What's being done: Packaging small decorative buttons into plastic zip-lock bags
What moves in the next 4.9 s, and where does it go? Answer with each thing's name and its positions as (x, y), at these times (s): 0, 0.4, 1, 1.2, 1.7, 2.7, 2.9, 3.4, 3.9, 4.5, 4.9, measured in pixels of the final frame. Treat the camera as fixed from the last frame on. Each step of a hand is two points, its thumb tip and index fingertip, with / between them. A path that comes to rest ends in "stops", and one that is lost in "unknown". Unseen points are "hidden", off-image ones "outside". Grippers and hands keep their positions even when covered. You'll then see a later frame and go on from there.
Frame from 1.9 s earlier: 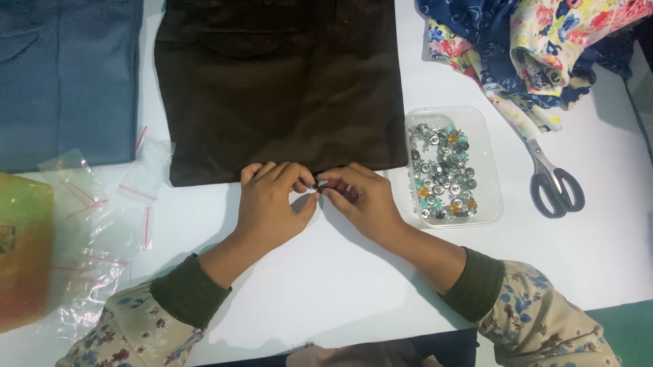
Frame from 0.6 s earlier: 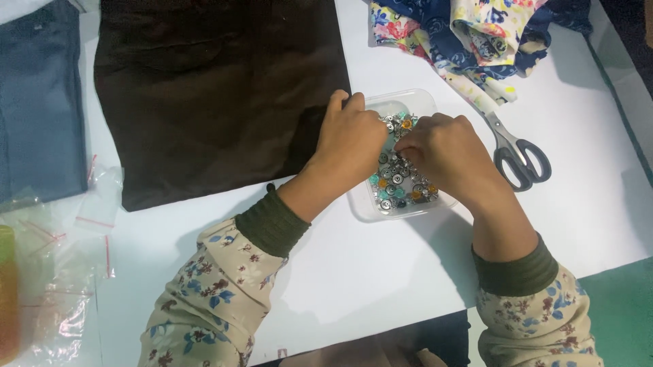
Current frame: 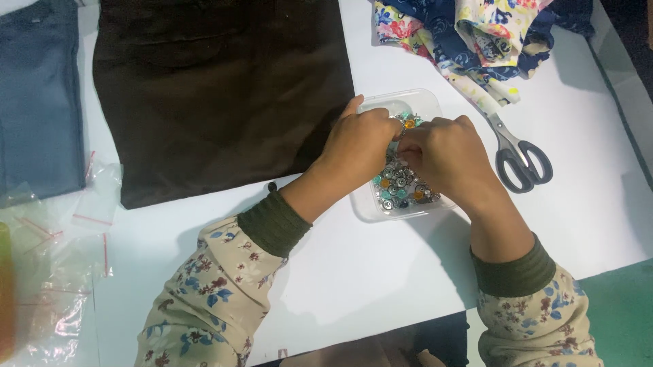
dark round button: hidden hidden (356, 132) (317, 159) (271, 194) (269, 197) (272, 198) stops
dark round button: hidden (396, 129) (364, 139) (329, 165) (284, 199) (283, 197) (284, 197) (286, 195) (289, 194) (289, 194) hidden
left hand: (381, 143)/(391, 140) (386, 131)/(403, 112) (353, 141)/(371, 121) (309, 165)/(325, 150) (260, 201)/(265, 186) (260, 204)/(261, 183) (258, 204)/(261, 185) (299, 196)/(306, 179) (383, 147)/(386, 149) (378, 150)/(383, 151) (382, 146)/(391, 131)
right hand: (410, 152)/(405, 148) (411, 132)/(402, 123) (373, 144)/(365, 135) (336, 174)/(328, 170) (286, 203)/(282, 202) (288, 198)/(280, 195) (289, 199)/(280, 195) (318, 163)/(323, 174) (413, 157)/(403, 143) (404, 159)/(403, 154) (393, 155)/(392, 145)

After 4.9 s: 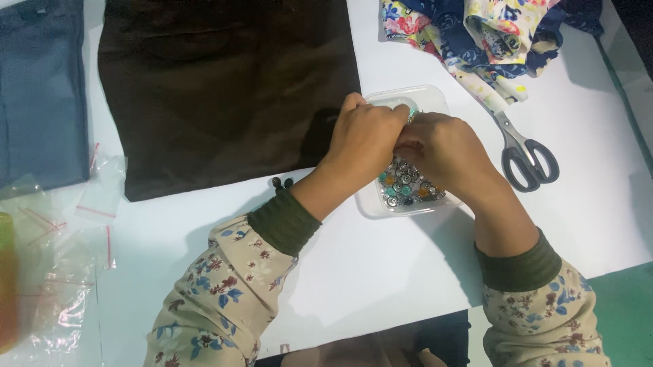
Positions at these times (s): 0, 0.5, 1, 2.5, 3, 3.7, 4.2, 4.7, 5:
dark round button: hidden hidden hidden (313, 186) (280, 201) (273, 199) (269, 203) (273, 203) (276, 203)
dark round button: hidden hidden hidden (320, 184) (286, 197) (285, 199) (285, 200) (289, 201) (291, 201)
left hand: (387, 142)/(397, 127) (391, 126)/(399, 120) (390, 132)/(401, 122) (311, 186)/(315, 184) (271, 208)/(274, 202) (269, 203)/(265, 192) (257, 194)/(256, 188) (316, 189)/(322, 171) (380, 165)/(397, 160)
right hand: (398, 151)/(398, 141) (397, 155)/(397, 147) (399, 148)/(396, 144) (322, 187)/(317, 182) (290, 196)/(290, 195) (291, 197)/(288, 193) (293, 199)/(289, 196) (336, 170)/(333, 166) (425, 146)/(416, 133)

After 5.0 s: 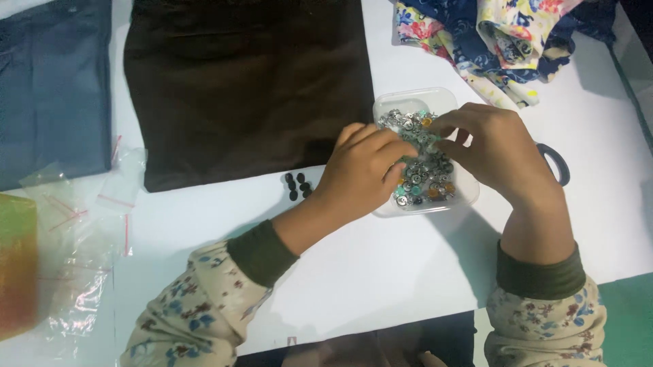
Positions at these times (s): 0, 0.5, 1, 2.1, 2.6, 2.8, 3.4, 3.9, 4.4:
left hand: (395, 161)/(412, 156) (395, 155)/(400, 150) (396, 152)/(400, 151) (406, 151)/(420, 137) (425, 148)/(429, 128) (423, 144)/(422, 133) (412, 144)/(414, 146) (421, 129)/(423, 126) (426, 125)/(424, 118)
right hand: (439, 145)/(430, 131) (423, 166)/(416, 160) (423, 160)/(418, 153) (419, 157)/(413, 154) (425, 138)/(427, 129) (430, 144)/(433, 133) (435, 170)/(429, 168) (437, 125)/(431, 127) (436, 121)/(430, 114)

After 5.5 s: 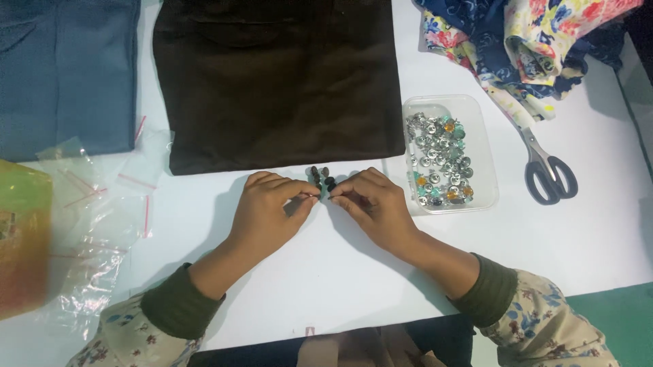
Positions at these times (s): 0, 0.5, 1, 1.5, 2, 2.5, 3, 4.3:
small clear zip-lock bag: hidden hidden hidden hidden (118, 229) (129, 227) (115, 222) (245, 190)
left hand: (310, 199)/(316, 193) (310, 200)/(315, 192) (283, 195)/(285, 188) (98, 234)/(85, 224) (118, 237)/(109, 228) (118, 232)/(117, 235) (100, 207)/(97, 210) (234, 163)/(239, 156)
right hand: (334, 195)/(334, 193) (331, 195)/(330, 192) (284, 235)/(286, 234) (140, 237)/(135, 232) (131, 238)/(116, 222) (133, 235)/(122, 221) (117, 212)/(109, 208) (256, 182)/(257, 148)

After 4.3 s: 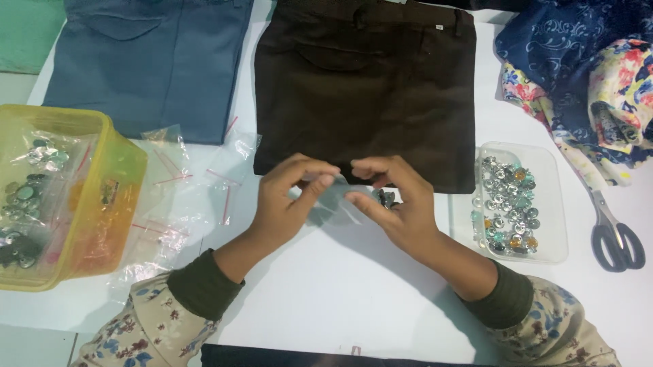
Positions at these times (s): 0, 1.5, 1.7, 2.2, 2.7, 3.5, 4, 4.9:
left hand: (333, 174)/(338, 169) (336, 186)/(342, 182) (339, 188)/(337, 189) (338, 188)/(340, 180) (338, 190)/(336, 190) (347, 195)/(345, 194) (344, 199)/(329, 194) (349, 198)/(330, 196)
right hand: (347, 195)/(356, 164) (359, 186)/(353, 185) (355, 189)/(352, 187) (363, 181)/(362, 168) (357, 187)/(358, 173) (353, 192)/(353, 175) (346, 198)/(342, 185) (350, 191)/(349, 193)

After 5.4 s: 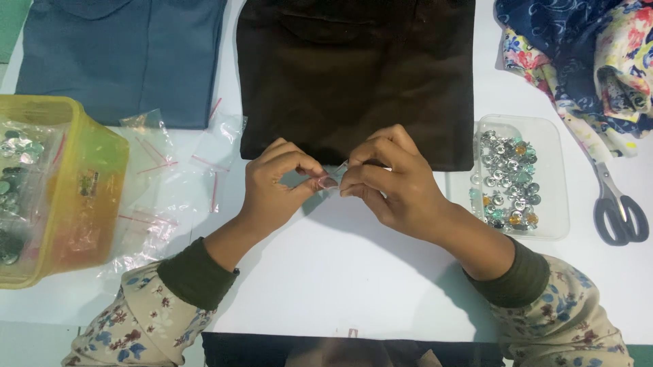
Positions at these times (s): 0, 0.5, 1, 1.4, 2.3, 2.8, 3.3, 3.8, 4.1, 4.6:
small clear zip-lock bag: (331, 185) (336, 190) (328, 195) (323, 173) (336, 190) (333, 188) (333, 189) (333, 188) (332, 188) (338, 190)
dark round button: hidden hidden hidden hidden hidden (377, 191) (371, 195) (363, 200) (359, 199) (340, 184)
dark round button: hidden hidden hidden (376, 203) (352, 183) hidden hidden hidden hidden hidden
left hand: (334, 175)/(322, 176) (348, 220)/(343, 149) (342, 199)/(340, 164) (338, 185)/(330, 146) (353, 198)/(346, 167) stops
right hand: (342, 180)/(344, 186) (338, 192)/(339, 192) (354, 180)/(336, 167) (382, 201)/(378, 201) (357, 183)/(359, 181) (376, 179)/(374, 178) (381, 192)/(385, 189) (374, 201)/(374, 196) (363, 196)/(365, 194) (350, 180)/(347, 178)

